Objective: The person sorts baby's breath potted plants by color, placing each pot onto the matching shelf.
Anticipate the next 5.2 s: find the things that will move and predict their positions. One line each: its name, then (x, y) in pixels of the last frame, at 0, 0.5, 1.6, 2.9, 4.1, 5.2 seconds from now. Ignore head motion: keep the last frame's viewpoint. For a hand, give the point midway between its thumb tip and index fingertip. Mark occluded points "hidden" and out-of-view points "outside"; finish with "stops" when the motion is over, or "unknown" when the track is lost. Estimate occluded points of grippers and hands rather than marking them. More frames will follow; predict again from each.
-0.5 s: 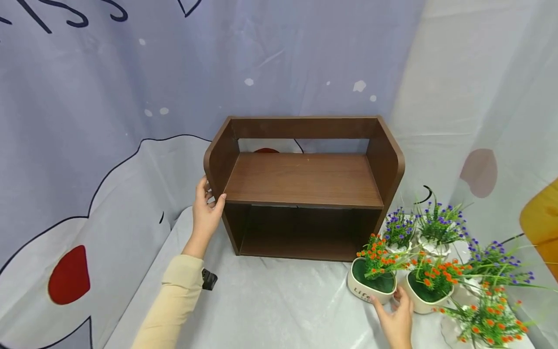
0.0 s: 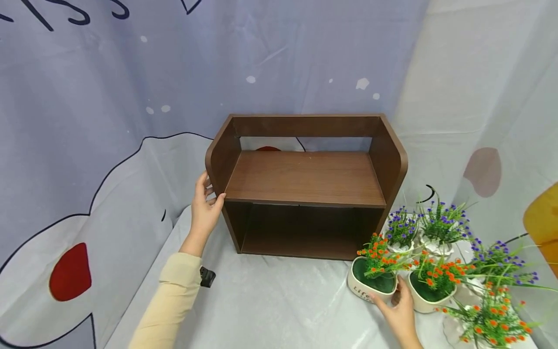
orange flowers in oval Life pot: (374, 274) (371, 277) (371, 278) (358, 257) (288, 179) (260, 165)
right hand: (380, 283) (377, 286) (375, 284) (366, 263) (298, 186) (269, 168)

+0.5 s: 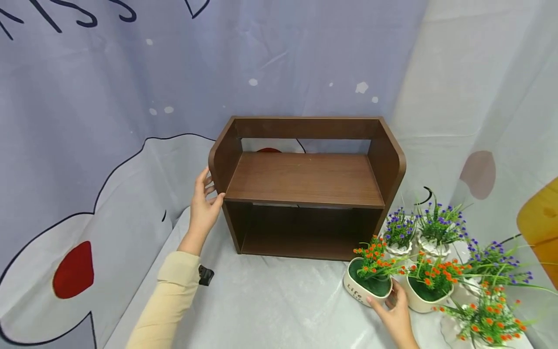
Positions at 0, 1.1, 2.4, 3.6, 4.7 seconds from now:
orange flowers in oval Life pot: (370, 276) (369, 277) (357, 255) (289, 179) (262, 165)
right hand: (375, 285) (374, 284) (365, 262) (299, 186) (271, 168)

